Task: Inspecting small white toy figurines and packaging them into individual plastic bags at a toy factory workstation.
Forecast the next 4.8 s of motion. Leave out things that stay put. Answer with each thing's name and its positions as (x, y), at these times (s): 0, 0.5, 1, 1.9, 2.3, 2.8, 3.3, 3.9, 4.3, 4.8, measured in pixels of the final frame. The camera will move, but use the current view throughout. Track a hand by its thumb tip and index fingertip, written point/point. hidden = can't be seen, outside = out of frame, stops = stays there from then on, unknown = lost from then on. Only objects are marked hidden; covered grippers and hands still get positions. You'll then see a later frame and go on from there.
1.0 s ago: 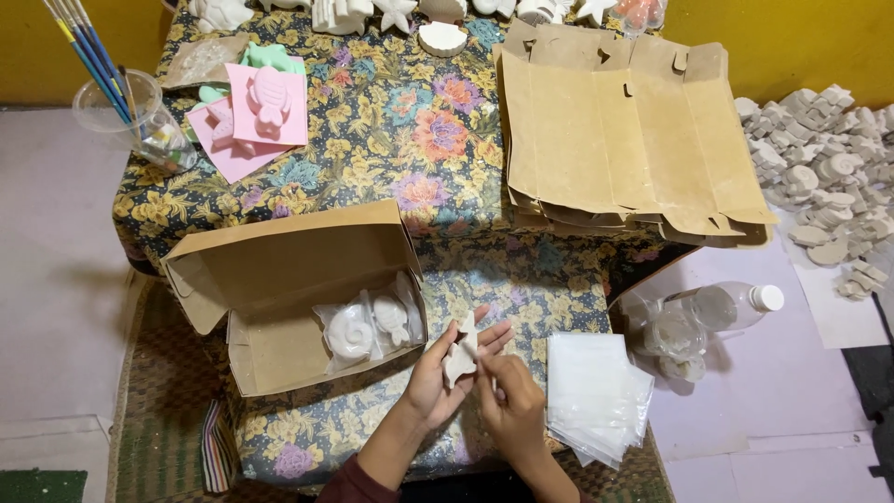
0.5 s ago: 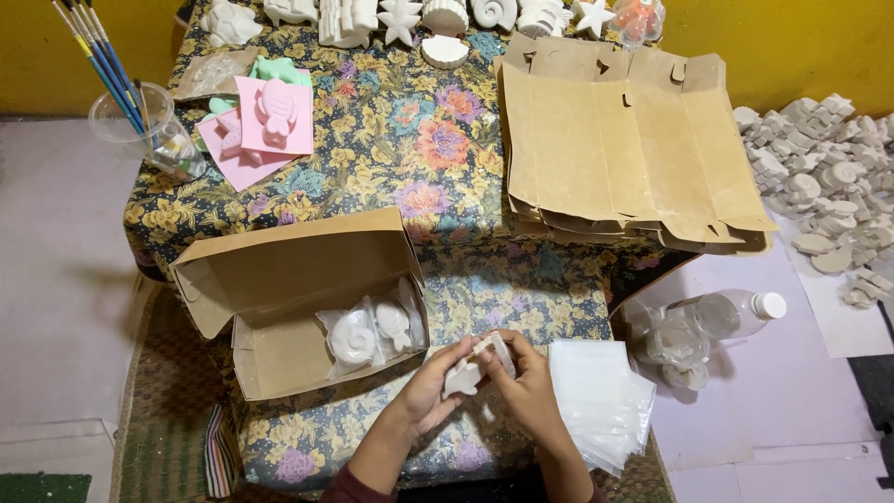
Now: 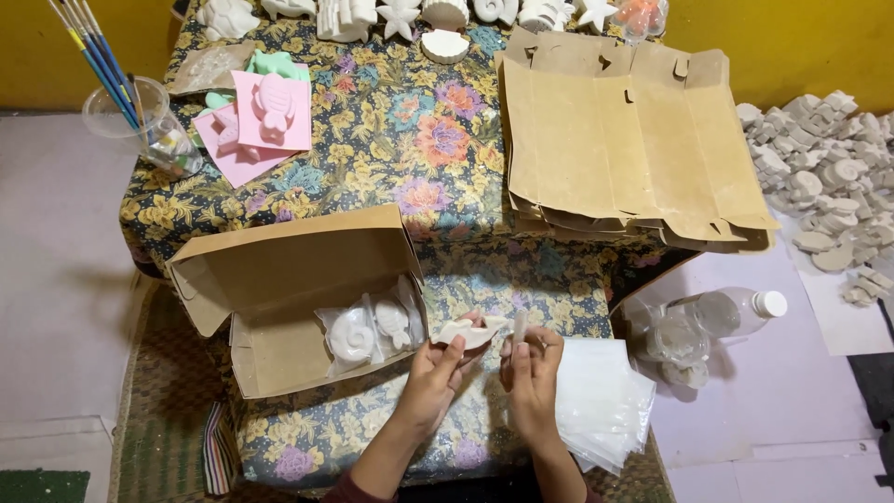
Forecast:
white plaster dolphin figurine: (468, 334) (466, 335) (466, 337) (469, 333) (469, 334) (474, 343) (479, 344) (475, 355) stops
small folded sandpaper strip: (520, 328) (505, 337) (501, 334) (477, 350) (485, 347) (508, 330) (523, 324) (504, 343) stops
left hand: (459, 342)/(465, 337) (466, 345)/(475, 322) (465, 345)/(478, 325) (462, 348)/(466, 345) (467, 346)/(477, 319) (476, 353)/(486, 328) (474, 353)/(485, 325) (480, 374)/(484, 330) stops
right hand: (519, 348)/(525, 326) (506, 350)/(511, 346) (503, 351)/(504, 352) (478, 365)/(478, 365) (485, 359)/(486, 361) (507, 347)/(515, 344) (524, 338)/(526, 323) (507, 356)/(508, 352) stops

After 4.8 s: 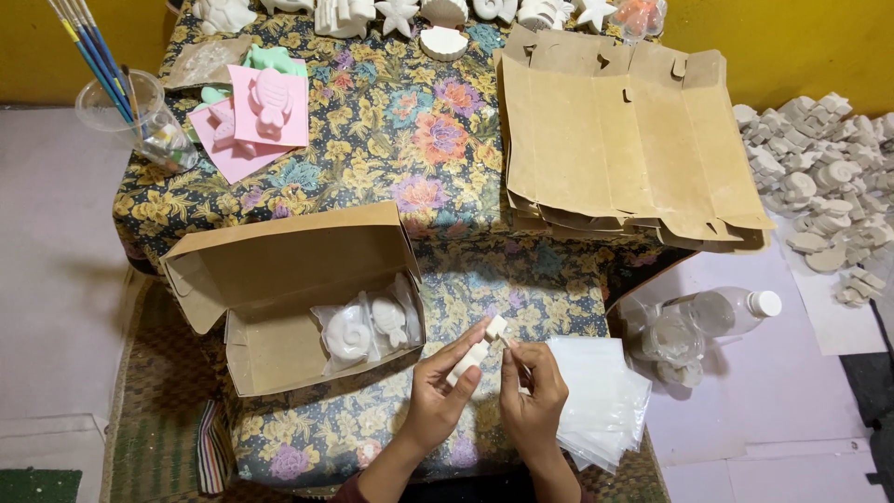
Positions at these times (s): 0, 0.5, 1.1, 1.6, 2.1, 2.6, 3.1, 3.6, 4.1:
small folded sandpaper strip: (504, 342) (493, 343) (504, 342) (505, 343) (504, 343) (505, 346) (525, 333) (494, 359) (506, 340)
left hand: (482, 371)/(487, 330) (484, 369)/(489, 329) (476, 366)/(488, 331) (488, 375)/(491, 332) (488, 377)/(489, 332) (472, 368)/(486, 330) (471, 370)/(483, 332) (466, 360)/(481, 324) (442, 339)/(475, 319)
right hand: (504, 355)/(506, 355) (493, 355)/(495, 355) (504, 356)/(506, 352) (504, 354)/(505, 352) (504, 353)/(504, 349) (504, 357)/(505, 351) (523, 345)/(524, 340) (490, 369)/(503, 323) (498, 359)/(515, 314)

